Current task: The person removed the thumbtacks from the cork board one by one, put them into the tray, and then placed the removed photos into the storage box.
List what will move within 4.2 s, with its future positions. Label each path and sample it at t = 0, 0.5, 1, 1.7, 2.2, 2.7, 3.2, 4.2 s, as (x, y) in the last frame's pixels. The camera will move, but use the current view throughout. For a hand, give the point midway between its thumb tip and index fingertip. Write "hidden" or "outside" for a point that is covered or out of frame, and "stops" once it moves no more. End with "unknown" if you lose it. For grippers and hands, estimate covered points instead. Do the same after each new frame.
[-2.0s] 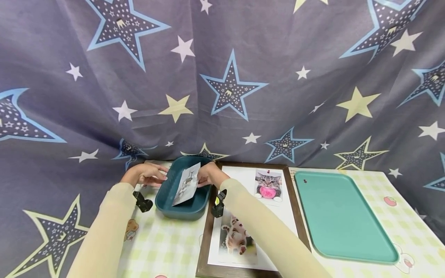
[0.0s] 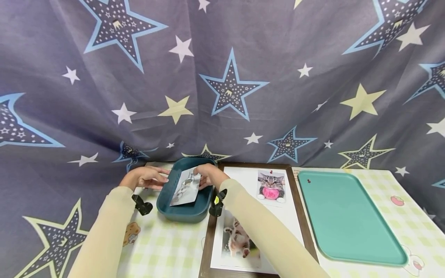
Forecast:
right hand: (192, 173) (192, 171) (193, 170) (193, 171) (193, 171) (193, 173) (193, 173) (198, 165)

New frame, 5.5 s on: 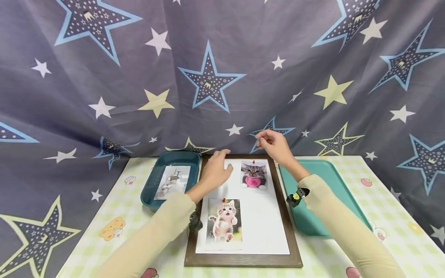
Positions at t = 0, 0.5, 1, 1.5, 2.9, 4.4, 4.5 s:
left hand: (224, 157) (244, 165) (249, 172) (252, 175) stops
right hand: (252, 139) (257, 145) (252, 151) (249, 157) (247, 161) stops

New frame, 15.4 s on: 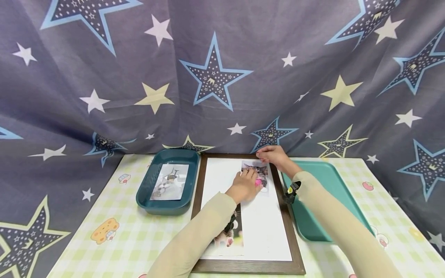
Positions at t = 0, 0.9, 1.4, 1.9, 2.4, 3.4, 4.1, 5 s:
red thumbtack: (257, 154) (280, 153) (294, 154) (299, 160) (299, 165) (294, 169) stops
right hand: (252, 154) (274, 153) (287, 153) (292, 159) (292, 164) (289, 168) stops

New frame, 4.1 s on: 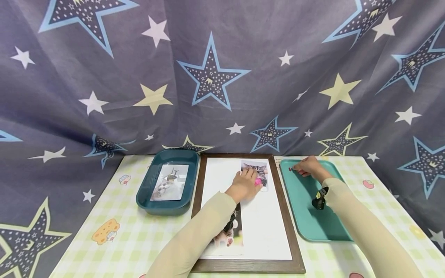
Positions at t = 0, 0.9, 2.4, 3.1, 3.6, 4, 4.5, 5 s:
right hand: (286, 168) (287, 167) (289, 160) (270, 162) (264, 162) stops

